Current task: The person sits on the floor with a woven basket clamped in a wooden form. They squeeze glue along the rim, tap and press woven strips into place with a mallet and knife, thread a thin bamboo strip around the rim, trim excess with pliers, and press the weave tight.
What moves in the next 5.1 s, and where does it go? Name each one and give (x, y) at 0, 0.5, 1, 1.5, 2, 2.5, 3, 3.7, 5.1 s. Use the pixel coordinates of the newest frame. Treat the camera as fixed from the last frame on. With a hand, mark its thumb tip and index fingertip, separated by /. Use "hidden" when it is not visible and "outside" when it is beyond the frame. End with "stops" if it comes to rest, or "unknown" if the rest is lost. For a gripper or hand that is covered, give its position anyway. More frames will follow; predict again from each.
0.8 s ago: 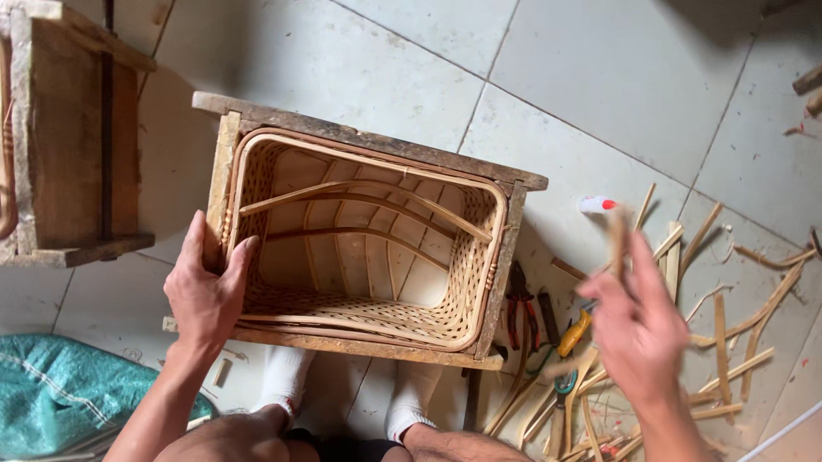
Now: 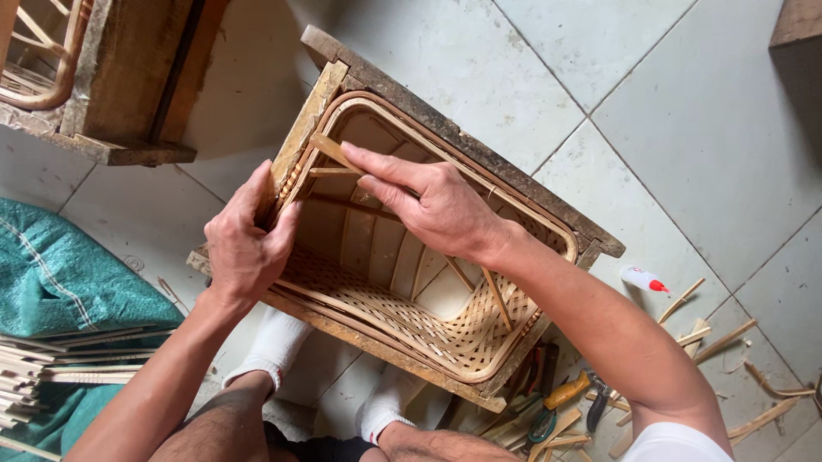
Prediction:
pale arched bamboo strip: (337, 153) (333, 162) (335, 190) (336, 198) (417, 219) stops
tan arched bamboo strip: hidden hidden hidden hidden hidden hidden (643, 347) (312, 207) (337, 225)
left hand: (294, 205)/(265, 160) (295, 202)/(268, 158) (292, 202)/(305, 171) (292, 204)/(302, 176) (238, 234)/(213, 214) (228, 227)/(204, 201) (258, 226)/(229, 186) (272, 231)/(243, 190) (286, 234)/(255, 174)
right hand: (367, 189)/(347, 145) (366, 187)/(342, 153) (350, 201)/(330, 181) (349, 206)/(331, 189) (578, 338)/(583, 325) (494, 412)/(500, 406) (631, 393)/(644, 370) (350, 235)/(336, 205) (358, 230)/(369, 194)

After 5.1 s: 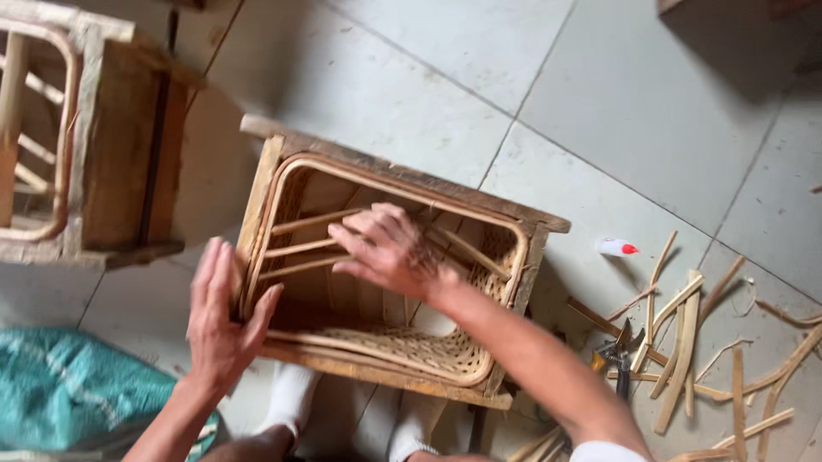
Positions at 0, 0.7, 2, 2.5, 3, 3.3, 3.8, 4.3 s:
tan arched bamboo strip: (315, 264) (390, 264) stops
red-handled pliers: (528, 351) (528, 351) (528, 351) (528, 351) (528, 351) (526, 342) (519, 376) (500, 370)
left hand: (277, 285)/(237, 240) (458, 231)/(431, 180) (339, 383)/(347, 335) (370, 395)/(381, 351) (419, 393)/(420, 370) (433, 393)/(440, 378) (438, 389)/(444, 380) (451, 384)/(451, 377)
right hand: (338, 265)/(337, 231) (515, 331)/(533, 311) (382, 391)/(385, 345) (512, 394)/(526, 372) (524, 398)/(536, 380) (513, 362)/(535, 343) (575, 408)/(546, 364) (547, 374)/(546, 357)

